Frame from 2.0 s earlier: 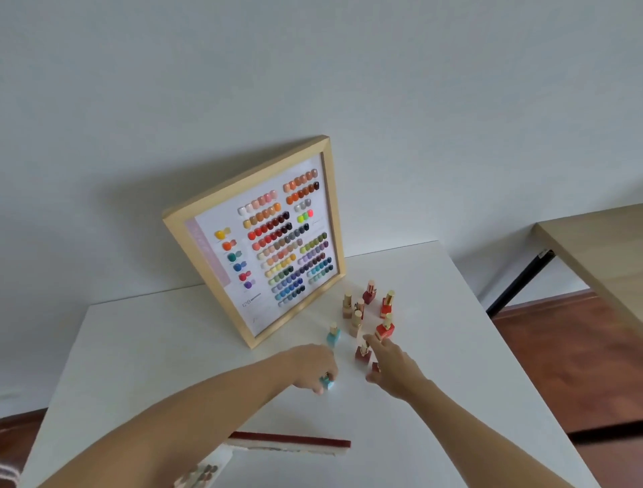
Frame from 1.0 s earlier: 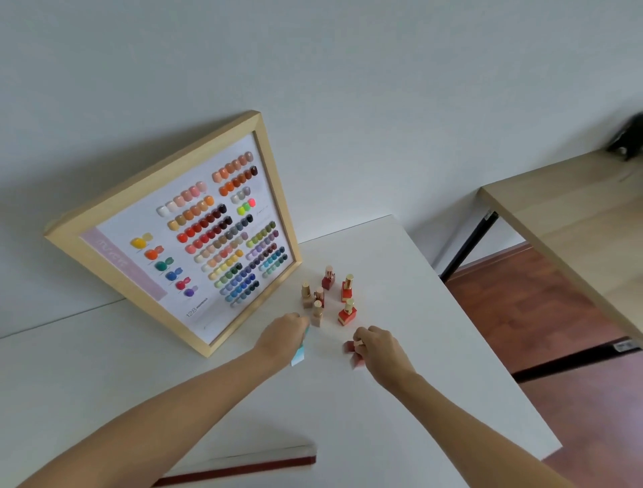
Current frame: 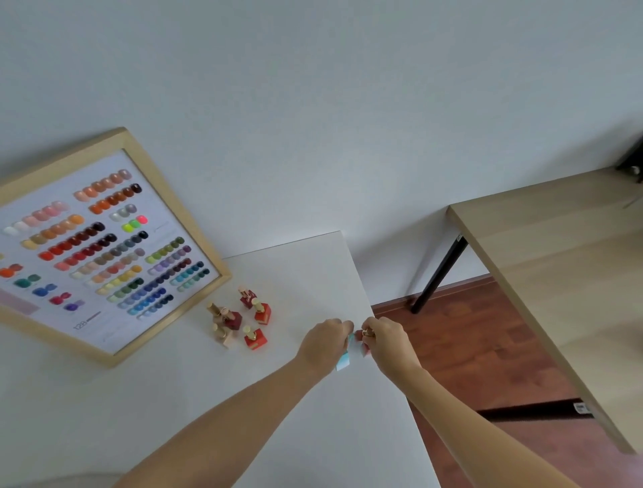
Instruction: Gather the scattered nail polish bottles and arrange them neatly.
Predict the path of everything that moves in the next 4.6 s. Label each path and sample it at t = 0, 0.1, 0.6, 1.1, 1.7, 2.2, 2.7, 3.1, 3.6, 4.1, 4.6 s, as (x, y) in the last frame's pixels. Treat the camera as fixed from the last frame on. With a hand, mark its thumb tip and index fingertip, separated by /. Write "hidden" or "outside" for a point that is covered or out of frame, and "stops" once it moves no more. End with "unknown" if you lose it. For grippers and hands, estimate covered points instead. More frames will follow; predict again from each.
light blue nail polish bottle: (343, 361) (345, 359) (347, 346) stops
pair of bright red nail polish bottles: (258, 326) (258, 326) (258, 326) (258, 326) (255, 321) (263, 332) (337, 300) (360, 307) (358, 313) stops
pair of beige nail polish bottles: (220, 325) (220, 325) (220, 325) (220, 325) (220, 338) (220, 348) (255, 350) (326, 324) (336, 328) (336, 325) (337, 330)
left hand: (345, 333)/(342, 335) (346, 335)/(344, 332) (346, 347)/(348, 315) (230, 318)/(221, 275) (231, 320)/(220, 298) (209, 325)/(208, 325) (248, 319)/(251, 323) (322, 310)/(323, 301) (337, 314)/(335, 308) (338, 307)/(333, 291) (229, 299)/(225, 282)
right hand: (369, 335)/(367, 336) (368, 335)/(367, 336) (382, 358)/(368, 314) (269, 342)/(276, 292) (246, 327)/(251, 303) (265, 320)/(263, 319) (343, 289)/(336, 285) (364, 298)/(358, 292) (361, 306)/(356, 300) (360, 286)/(360, 295) (298, 278)/(292, 275)

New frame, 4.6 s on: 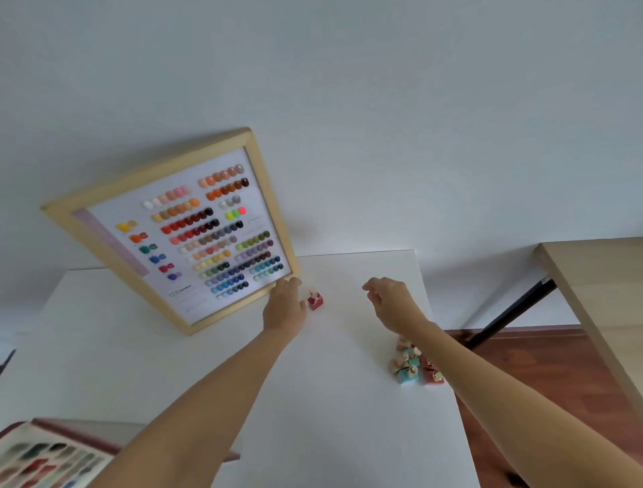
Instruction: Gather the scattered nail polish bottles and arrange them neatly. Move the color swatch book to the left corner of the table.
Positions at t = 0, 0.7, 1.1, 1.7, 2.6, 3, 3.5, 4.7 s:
dark red nail polish bottle: (299, 313) (302, 311) (337, 305) (404, 320) (402, 326) (402, 326) (402, 326) hidden
dark red nail polish bottle: (314, 300) (313, 300) (359, 296) (426, 319) (431, 328) hidden hidden hidden
color swatch book: (70, 450) (70, 450) (70, 450) (70, 450) (70, 450) (70, 450) (104, 443) (18, 371)
left hand: (302, 298)/(300, 281) (299, 304)/(300, 299) (333, 302)/(335, 299) (396, 310)/(406, 309) (369, 302)/(371, 282) (246, 321)/(246, 293) outside outside
right hand: (373, 291)/(365, 287) (322, 295)/(310, 289) (365, 288)/(365, 287) (430, 309)/(427, 305) (424, 297)/(415, 279) (314, 316)/(307, 303) (90, 440)/(116, 436) outside/(4, 342)

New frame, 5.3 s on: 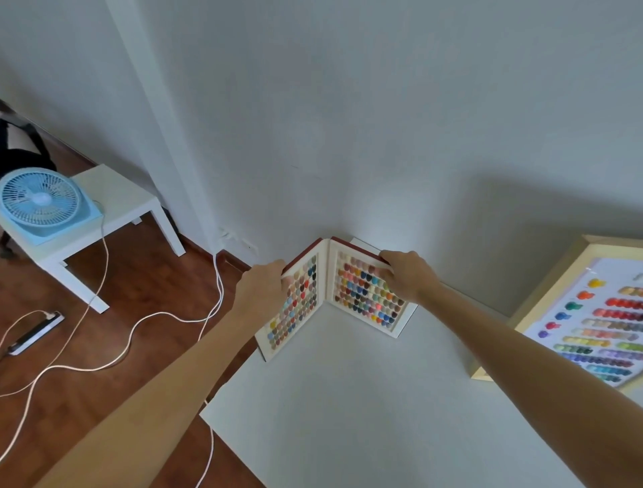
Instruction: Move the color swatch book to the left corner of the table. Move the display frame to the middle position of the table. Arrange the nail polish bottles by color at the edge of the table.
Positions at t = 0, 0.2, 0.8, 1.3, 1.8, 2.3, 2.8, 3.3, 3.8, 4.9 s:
wooden color display frame: (593, 322) (593, 322) (593, 322) (593, 322) (607, 325) (592, 317) (590, 308) (592, 300) (590, 302) (560, 283)
left hand: (290, 275)/(282, 275) (291, 276)/(281, 278) (341, 270)/(327, 249) (535, 320)/(520, 277) (553, 336)/(539, 305) (541, 317)/(535, 294) (531, 287)/(529, 266) (532, 268)/(534, 248) (534, 272)/(533, 250) outside
right hand: (376, 266)/(376, 263) (372, 265)/(371, 260) (413, 266)/(413, 254) outside/(640, 325) outside outside outside outside outside outside

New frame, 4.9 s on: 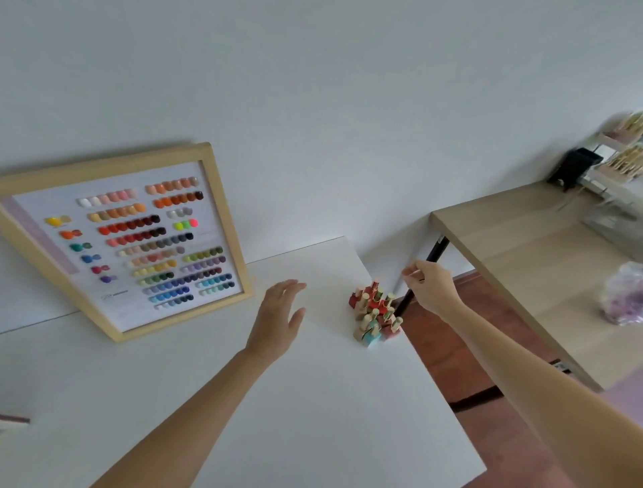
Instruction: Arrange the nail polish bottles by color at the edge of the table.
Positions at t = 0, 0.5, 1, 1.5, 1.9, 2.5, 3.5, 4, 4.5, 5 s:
pair of bright red nail polish bottles: (382, 304) (382, 304) (382, 304) (382, 304) (382, 304) (375, 295) (342, 236) stops
dark red nail polish bottle: (357, 299) (357, 299) (358, 292) (351, 289) (348, 290) (351, 288) (333, 240) stops
dark red nail polish bottle: (371, 291) (371, 291) (370, 289) (354, 282) (356, 281) (353, 277) (331, 231) stops
left hand: (300, 307)/(303, 284) (351, 288)/(364, 275) (357, 284)/(357, 279) (359, 280)/(344, 283) (347, 302)/(346, 269) (354, 294)/(351, 278) (332, 248)/(332, 246) (332, 251)/(328, 248) (344, 306)/(355, 295) (366, 320)/(372, 316)
right hand: (410, 277)/(404, 277) (398, 278)/(391, 277) (377, 278)/(371, 276) (360, 274)/(354, 270) (402, 306)/(373, 291) (381, 304)/(367, 288) (346, 242)/(345, 236) (348, 245)/(348, 240) (404, 298)/(387, 290) (388, 317)/(387, 314)

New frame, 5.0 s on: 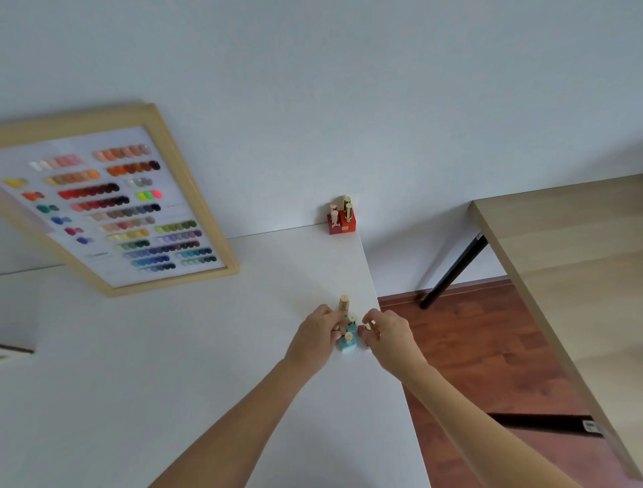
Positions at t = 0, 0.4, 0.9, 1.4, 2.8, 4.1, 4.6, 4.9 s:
pair of dusty pink nail polish bottles: (367, 331) (374, 328) (371, 313) (338, 252) (324, 225) stops
pair of beige nail polish bottles: (342, 314) (341, 310) (334, 314) (299, 252) (305, 227) (308, 223) stops
left hand: (335, 327)/(344, 324) (330, 311)/(346, 285) (329, 301)/(332, 296) (290, 243)/(299, 238) (293, 226)/(309, 206) (311, 233)/(309, 236) (323, 234)/(310, 236) (319, 240)/(302, 238)
right hand: (364, 328)/(364, 323) (383, 316)/(378, 314) (382, 299)/(376, 296) (348, 238)/(342, 238) (336, 230)/(329, 216) (351, 228)/(348, 224) (348, 235)/(347, 229) (352, 244)/(360, 223)

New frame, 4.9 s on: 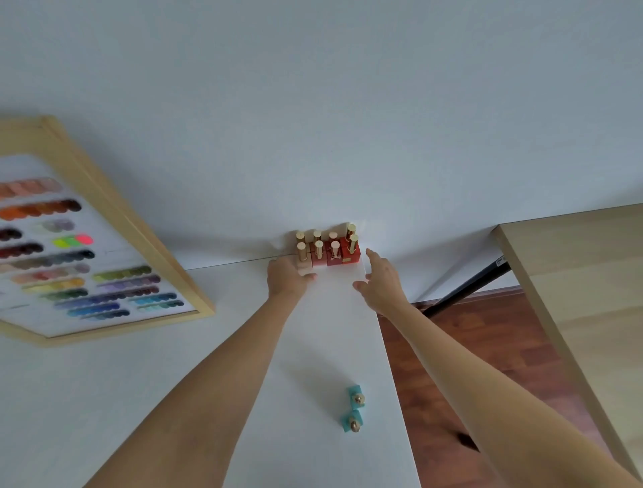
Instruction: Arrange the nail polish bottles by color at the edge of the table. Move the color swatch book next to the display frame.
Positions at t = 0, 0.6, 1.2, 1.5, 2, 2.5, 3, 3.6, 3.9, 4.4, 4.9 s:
light blue nail polish bottle: (353, 422) (353, 423) (299, 354) (282, 304) (283, 293) (277, 274) (286, 248) stops
light blue nail polish bottle: (357, 396) (359, 399) (331, 353) (296, 310) (287, 301) (284, 279) (288, 259) stops
left hand: (316, 274)/(294, 269) (364, 446)/(363, 419) (294, 354)/(294, 340) (278, 299)/(278, 287) (290, 318)/(283, 283) (288, 289)/(277, 268) (290, 269)/(287, 258) (279, 283)/(260, 257) (263, 312)/(246, 284) outside outside
right hand: (357, 283)/(367, 253) (374, 406)/(350, 398) (338, 353)/(333, 346) (301, 310)/(301, 303) (295, 307)/(293, 293) (364, 264)/(369, 244) (360, 259)/(351, 257) (361, 274)/(373, 251) (351, 295)/(358, 274) (96, 406)/(112, 369) outside

